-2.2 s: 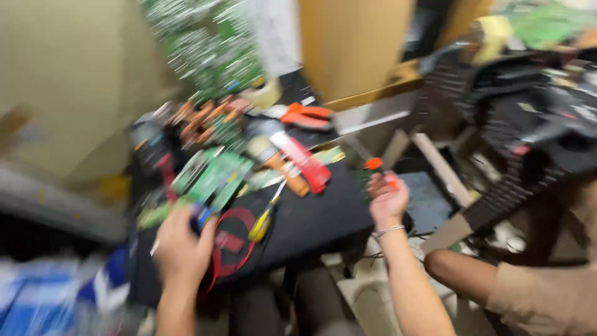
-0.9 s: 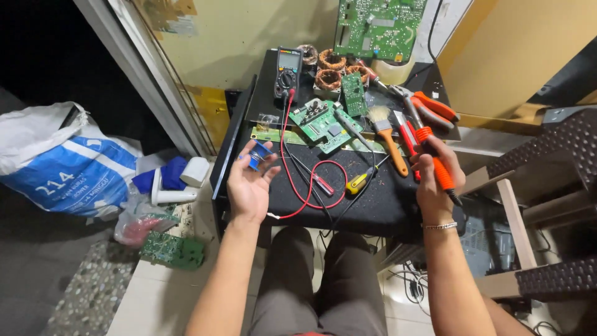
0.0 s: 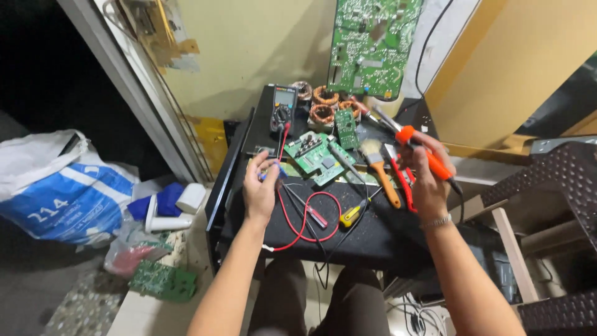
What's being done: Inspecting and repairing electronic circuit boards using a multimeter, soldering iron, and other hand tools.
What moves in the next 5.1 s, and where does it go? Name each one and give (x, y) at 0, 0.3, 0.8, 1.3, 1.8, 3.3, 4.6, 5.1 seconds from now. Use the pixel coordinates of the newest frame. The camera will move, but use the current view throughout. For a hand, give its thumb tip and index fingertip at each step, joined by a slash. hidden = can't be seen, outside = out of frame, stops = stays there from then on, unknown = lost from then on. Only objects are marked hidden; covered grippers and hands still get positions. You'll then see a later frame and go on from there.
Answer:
orange-handled soldering iron: (416, 143) (373, 152) (360, 151) (382, 146) (371, 147) (381, 164) (375, 170) (369, 176)
blue solder wire spool: (273, 174) (285, 177) (275, 171) (290, 167) (333, 154) (311, 141) stops
left hand: (275, 167)/(267, 153) (296, 182)/(287, 157) (289, 173)/(274, 164) (305, 173)/(290, 151) (343, 164)/(339, 139) (319, 146)/(311, 127) stops
right hand: (419, 148)/(412, 134) (364, 159)/(365, 144) (359, 168)/(350, 148) (367, 163)/(370, 141) (366, 157)/(364, 144) (383, 157)/(376, 157) (376, 166)/(371, 162) (368, 174)/(364, 164)

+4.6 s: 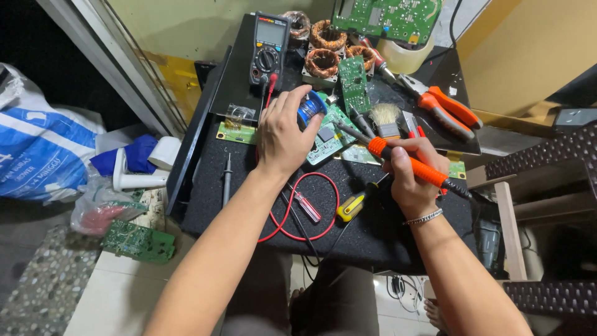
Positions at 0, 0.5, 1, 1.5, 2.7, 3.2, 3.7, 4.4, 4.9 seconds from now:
orange-handled soldering iron: (394, 155) (384, 162) (378, 166) stops
right hand: (397, 150)/(389, 142) (383, 159)/(379, 145) (375, 165)/(371, 154) (373, 167)/(368, 156) (368, 171)/(365, 162) (368, 174)/(364, 163) (368, 174)/(364, 162) (370, 171)/(366, 159) (371, 170)/(366, 160)

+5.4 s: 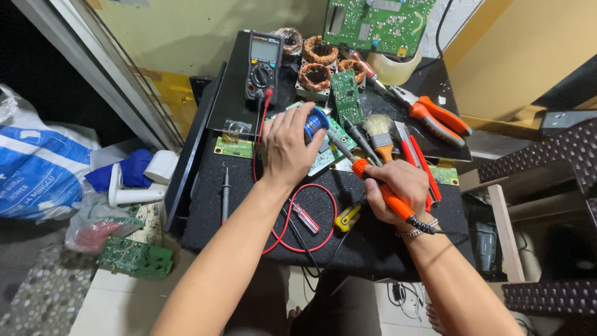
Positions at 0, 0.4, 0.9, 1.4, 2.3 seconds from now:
orange-handled soldering iron: (371, 177) (371, 175) (378, 174) (391, 159) (475, 161)
blue solder wire spool: (315, 122) (315, 124) (312, 127) (310, 120) (296, 113)
left hand: (324, 133)/(313, 106) (324, 132)/(312, 105) (324, 133)/(311, 107) (324, 127)/(308, 101) (302, 110)/(293, 88)
right hand: (368, 181)/(362, 170) (368, 179)/(362, 169) (379, 174)/(373, 167) (398, 152)/(385, 154) (494, 156)/(474, 148)

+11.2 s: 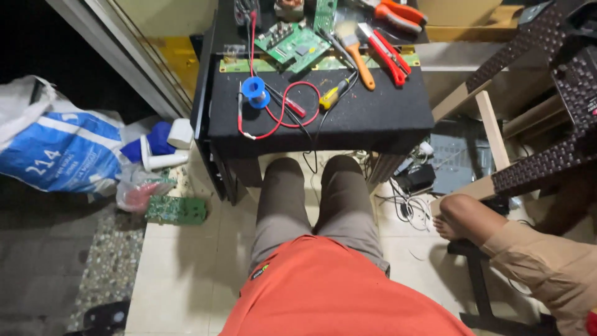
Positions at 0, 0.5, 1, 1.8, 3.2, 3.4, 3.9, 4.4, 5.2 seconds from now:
grey multimeter probe with red lead: (240, 105) (240, 105) (240, 105) (240, 105) (240, 105) (228, 113) (184, 126) (178, 140) (223, 28)
grey multimeter probe with black lead: (340, 49) (340, 49) (340, 49) (340, 49) (378, 24) (382, 66) (376, 85) (380, 85) (332, 22)

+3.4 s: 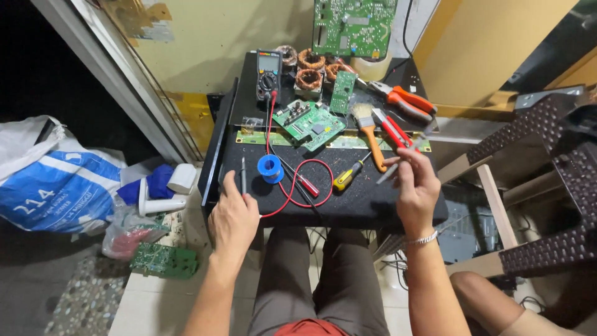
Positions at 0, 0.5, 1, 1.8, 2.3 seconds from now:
grey multimeter probe with red lead: (243, 179) (198, 192) (192, 210) (249, 100) (264, 109)
grey multimeter probe with black lead: (405, 157) (398, 173) (402, 174) (357, 113) (335, 126)
left hand: (246, 196)/(232, 173) (200, 211)/(213, 201) (200, 210)/(198, 201) (261, 96)/(269, 92) (282, 110)/(280, 106)
right hand: (404, 161)/(399, 149) (392, 175)/(397, 166) (397, 173)/(398, 163) (336, 104)/(332, 90) (315, 122)/(312, 114)

